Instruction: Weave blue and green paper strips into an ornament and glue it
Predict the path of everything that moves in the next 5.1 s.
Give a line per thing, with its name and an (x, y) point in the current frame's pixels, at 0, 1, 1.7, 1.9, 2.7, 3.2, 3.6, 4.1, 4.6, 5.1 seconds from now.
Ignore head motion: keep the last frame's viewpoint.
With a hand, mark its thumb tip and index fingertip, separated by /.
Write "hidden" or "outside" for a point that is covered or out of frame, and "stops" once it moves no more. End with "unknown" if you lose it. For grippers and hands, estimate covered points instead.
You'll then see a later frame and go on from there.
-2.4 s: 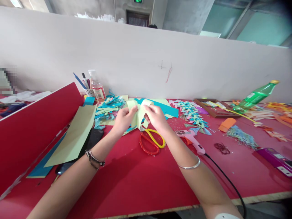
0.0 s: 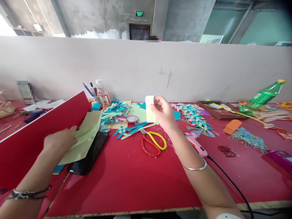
light green paper strip (long, creased): (150, 109) (147, 167) (148, 169) (145, 169) (141, 168) (141, 169) (141, 169) (141, 168) (135, 169) (136, 169)
left hand: (82, 132)/(80, 129) (139, 172)/(139, 169) (132, 172)/(134, 172) (135, 171)/(137, 171) (133, 168)/(127, 171) (133, 168)/(126, 171) (131, 169)/(124, 171) (128, 167)/(123, 169) (127, 166)/(122, 169) (125, 166)/(123, 167)
right hand: (151, 104)/(152, 103) (167, 167)/(166, 170) (156, 171)/(158, 175) (149, 175)/(147, 171) (144, 168)/(148, 170) (144, 168)/(148, 169) (144, 168)/(148, 170) (144, 167)/(147, 170) (137, 167)/(144, 168) (139, 166)/(145, 169)

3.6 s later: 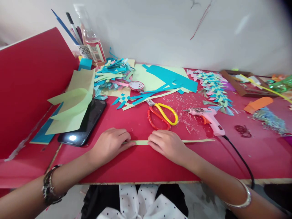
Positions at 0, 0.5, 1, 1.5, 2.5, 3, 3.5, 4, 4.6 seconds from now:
light green paper strip (long, creased): (145, 143) (145, 142) (139, 142) (139, 142) (142, 141) (154, 142) (158, 142) stops
left hand: (134, 143)/(125, 144) (130, 141)/(124, 142) (129, 140)/(123, 141) (127, 140)/(124, 139) (139, 176)/(138, 145) (140, 176)/(141, 145) (140, 176)/(142, 145) (157, 176)/(152, 144) (138, 178)/(134, 142)
right hand: (149, 142)/(152, 144) (149, 141)/(152, 144) (141, 141)/(149, 142) (143, 140)/(149, 143) (144, 141)/(150, 144) (159, 143)/(163, 145) (164, 141)/(168, 145) (160, 140)/(166, 144) (161, 141)/(165, 145)

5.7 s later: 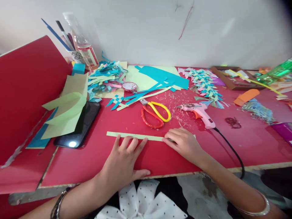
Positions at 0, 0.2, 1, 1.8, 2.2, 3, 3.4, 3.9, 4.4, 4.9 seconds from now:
light green paper strip (long, creased): (152, 137) (152, 138) (152, 139) (151, 138) (149, 136) (149, 136) (149, 136) (150, 134) (149, 127) (152, 121)
left hand: (150, 170)/(147, 139) (150, 170)/(147, 139) (150, 169)/(146, 139) (150, 168)/(146, 139) (152, 168)/(146, 139) (150, 166)/(145, 137) (148, 166)/(144, 140) (141, 139)/(141, 136) (143, 128)/(142, 128) (149, 121)/(144, 130)
right hand: (164, 138)/(168, 142) (168, 139)/(172, 143) (185, 139)/(188, 144) (193, 138)/(191, 134) (152, 157)/(148, 136) (178, 148)/(175, 131) (185, 148)/(184, 131) (177, 138)/(178, 122) (157, 127)/(155, 130) (155, 122)/(158, 129)

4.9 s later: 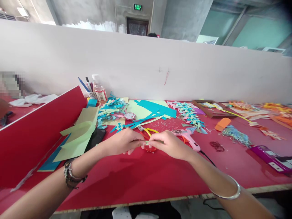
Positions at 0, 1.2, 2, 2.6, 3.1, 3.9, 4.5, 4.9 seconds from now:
light green paper strip (long, creased): (147, 143) (147, 142) (133, 139) (115, 139) (140, 142) (148, 143) (146, 146) (127, 140)
left hand: (145, 143)/(141, 151) (146, 142)/(137, 151) (129, 139)/(123, 148) (141, 140)/(139, 144) (129, 139)/(127, 142) (139, 146)/(139, 145) (140, 146)/(134, 156) (116, 142)/(108, 150)
right hand: (149, 143)/(152, 150) (148, 141)/(147, 143) (177, 131)/(176, 134) (147, 142)/(150, 146) (158, 140)/(160, 146) (162, 141)/(161, 144) (156, 146)/(156, 150) (178, 138)/(180, 142)

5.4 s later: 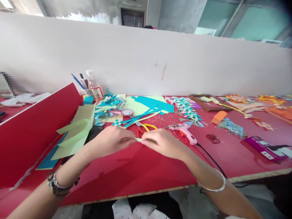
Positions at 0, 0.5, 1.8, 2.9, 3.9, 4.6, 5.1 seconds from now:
light green paper strip (long, creased): (138, 140) (138, 137) (136, 145) (136, 146) (150, 138) (149, 141) (135, 145)
left hand: (133, 140)/(133, 144) (120, 135)/(118, 140) (134, 117)/(132, 106) (144, 116)/(151, 94) (146, 109)/(142, 114) (142, 103)/(143, 114) (140, 106)/(142, 116)
right hand: (142, 142)/(144, 146) (154, 136)/(157, 144) (136, 157)/(138, 167) (146, 103)/(147, 103) (141, 96)/(139, 97) (140, 95)/(137, 101) (144, 97)/(145, 103)

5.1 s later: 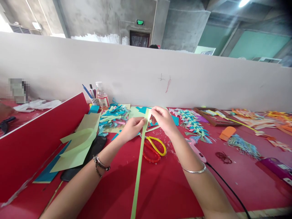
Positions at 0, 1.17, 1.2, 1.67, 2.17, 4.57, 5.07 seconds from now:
light green paper strip (long, creased): (140, 161) (136, 167) (136, 167) (136, 167) (136, 164) (136, 157) (136, 159)
left hand: (147, 119)/(148, 129) (143, 114)/(143, 124) (143, 114)/(143, 125) (144, 114)/(144, 126) (143, 114)/(143, 126) (144, 118)/(146, 129) (144, 119)/(146, 129)
right hand: (151, 111)/(152, 116) (143, 114)/(145, 122) (142, 114)/(145, 122) (144, 113)/(146, 121) (145, 113)/(147, 121) unknown

